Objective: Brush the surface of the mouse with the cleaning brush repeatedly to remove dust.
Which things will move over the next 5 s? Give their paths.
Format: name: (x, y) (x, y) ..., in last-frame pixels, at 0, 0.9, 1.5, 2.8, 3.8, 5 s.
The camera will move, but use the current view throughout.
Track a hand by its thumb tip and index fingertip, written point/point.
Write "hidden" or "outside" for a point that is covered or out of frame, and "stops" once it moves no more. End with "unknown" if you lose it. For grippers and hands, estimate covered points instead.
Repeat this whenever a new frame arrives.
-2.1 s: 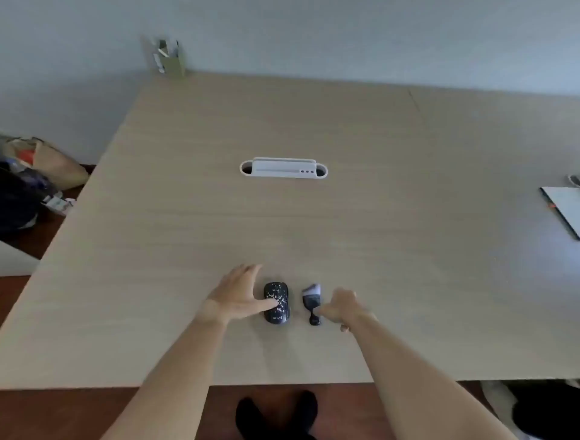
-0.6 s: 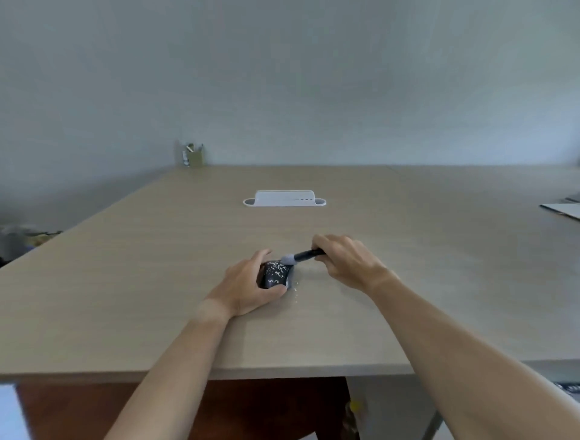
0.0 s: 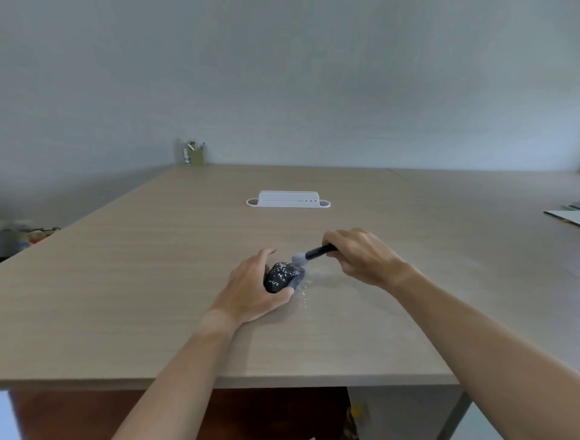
black-handled cleaning brush: (314, 253) (317, 252) (321, 262) (309, 257) (303, 260) (310, 264)
left hand: (291, 288)/(278, 249) (281, 287)/(277, 251) (281, 285)/(285, 265) (299, 283)/(274, 264) (290, 286)/(282, 264) (295, 286)/(284, 260)
right hand: (333, 247)/(332, 245) (335, 247)/(334, 245) (331, 254)/(329, 254) (320, 251)/(324, 258) (315, 253)/(311, 257) (327, 261)/(325, 265)

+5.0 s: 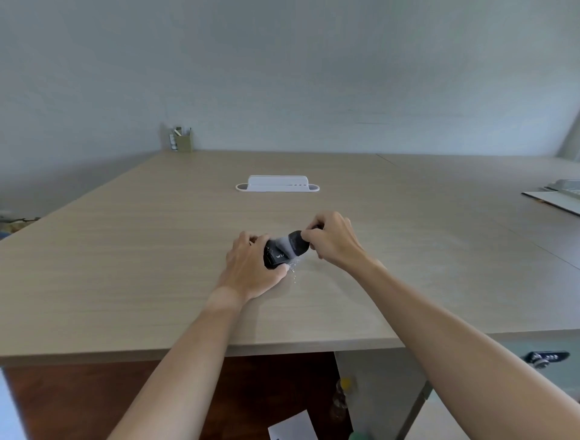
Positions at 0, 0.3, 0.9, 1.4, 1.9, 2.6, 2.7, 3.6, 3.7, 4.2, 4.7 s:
black-handled cleaning brush: (299, 241) (300, 239) (297, 242) (294, 236) (297, 240) (296, 236) (289, 235) (290, 235) (283, 242) (292, 235) (279, 244)
right hand: (315, 238)/(313, 242) (318, 241)/(321, 246) (312, 240)/(318, 242) (306, 233)/(309, 233) (311, 239)/(316, 238) (308, 236)/(314, 238) (299, 233)/(305, 235) (301, 231)/(307, 231) (296, 236)/(299, 239) (302, 232)/(303, 233) (291, 237)/(291, 240)

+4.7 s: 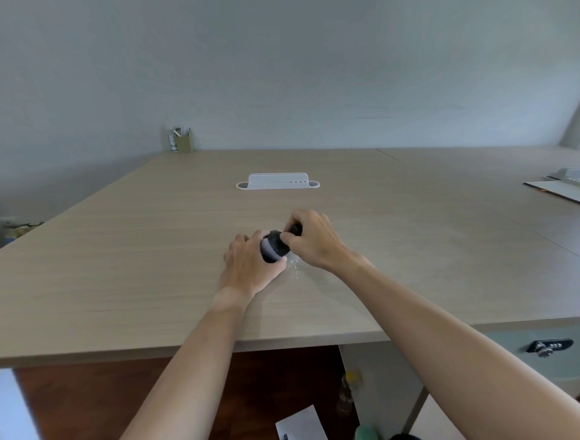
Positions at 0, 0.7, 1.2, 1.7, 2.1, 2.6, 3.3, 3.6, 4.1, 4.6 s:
black-handled cleaning brush: (280, 241) (290, 239) (298, 231) (292, 238) (292, 242) (299, 233) (293, 234) (295, 233) (292, 241) (287, 234)
left hand: (284, 257)/(272, 237) (286, 261)/(279, 233) (281, 262)/(282, 236) (287, 261)/(281, 243) (290, 262)/(275, 239) (283, 263)/(270, 240) (276, 260)/(269, 239) (272, 261)/(268, 240) (274, 258)/(264, 240) (278, 257)/(262, 240)
right hand: (291, 233)/(291, 237) (301, 231)/(302, 235) (310, 226)/(310, 230) (303, 231)/(302, 236) (304, 235)/(304, 239) (308, 230)/(311, 234) (305, 230)/(306, 237) (304, 231)/(310, 235) (304, 242)/(313, 241) (300, 231)/(306, 238)

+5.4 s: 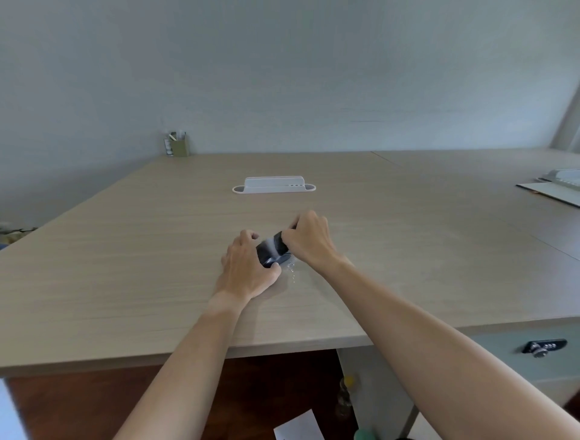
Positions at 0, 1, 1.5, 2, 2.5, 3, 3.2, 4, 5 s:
black-handled cleaning brush: (281, 242) (289, 243) (300, 239) (275, 236) (289, 241) (275, 241) (284, 238) (290, 236) (293, 241)
left hand: (274, 263)/(257, 240) (270, 263)/(257, 239) (264, 262)/(258, 240) (276, 262)/(260, 245) (276, 264)/(269, 247) (289, 265)/(267, 250) (291, 267)/(266, 246) (290, 267)/(275, 249) (275, 266)/(272, 244)
right hand: (295, 240)/(303, 239) (305, 242)/(313, 246) (313, 244)/(319, 241) (287, 231)/(286, 236) (300, 240)/(304, 243) (287, 234)/(288, 239) (295, 235)/(298, 240) (301, 230)/(300, 236) (306, 234)/(304, 238)

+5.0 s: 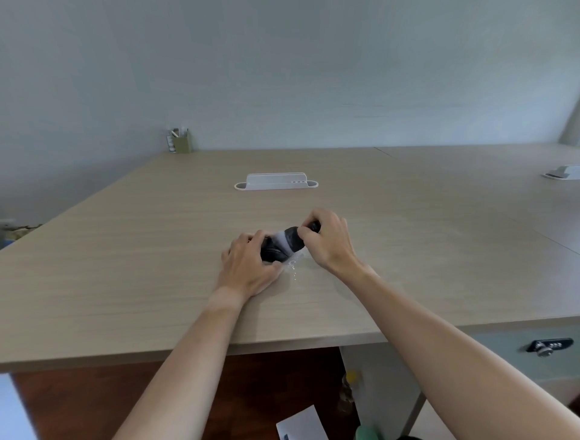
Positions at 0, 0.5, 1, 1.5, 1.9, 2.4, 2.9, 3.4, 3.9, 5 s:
left hand: (276, 263)/(273, 241) (264, 260)/(268, 244) (272, 255)/(260, 238) (275, 256)/(257, 243) (275, 255)/(258, 243) (270, 257)/(261, 244) (256, 257)/(269, 238) (281, 260)/(268, 244) (282, 256)/(266, 244) (270, 261)/(257, 231)
right hand: (307, 230)/(305, 235) (303, 236)/(303, 240) (308, 229)/(311, 234) (301, 244)/(307, 249) (314, 240)/(319, 246) (305, 229)/(304, 237) (307, 226)/(303, 233) (296, 229)/(292, 233) (297, 225)/(294, 228) (302, 225)/(298, 228)

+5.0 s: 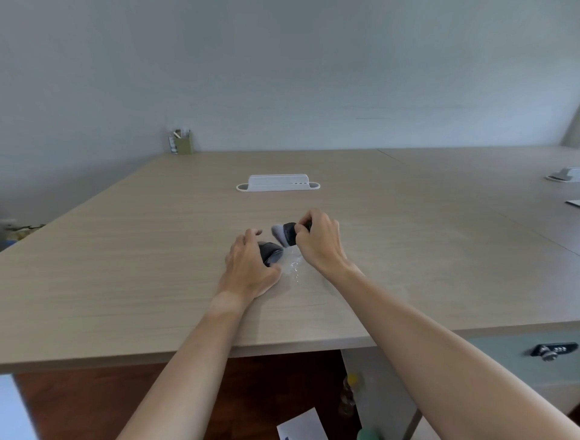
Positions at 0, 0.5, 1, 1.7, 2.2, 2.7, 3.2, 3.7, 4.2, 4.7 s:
left hand: (273, 263)/(260, 233) (265, 267)/(261, 229) (263, 269)/(261, 230) (262, 268)/(264, 231) (264, 267)/(265, 230) (261, 267)/(263, 230) (258, 268)/(260, 236) (258, 266)/(259, 235) (246, 266)/(268, 241) (248, 260)/(268, 249)
right hand: (304, 227)/(301, 230) (297, 228)/(292, 233) (306, 232)/(303, 236) (302, 229)/(300, 229) (303, 226)/(296, 236) (303, 232)/(299, 241) (305, 235)/(307, 239) (301, 238)/(298, 247) (304, 231)/(302, 234) (296, 227)/(291, 237)

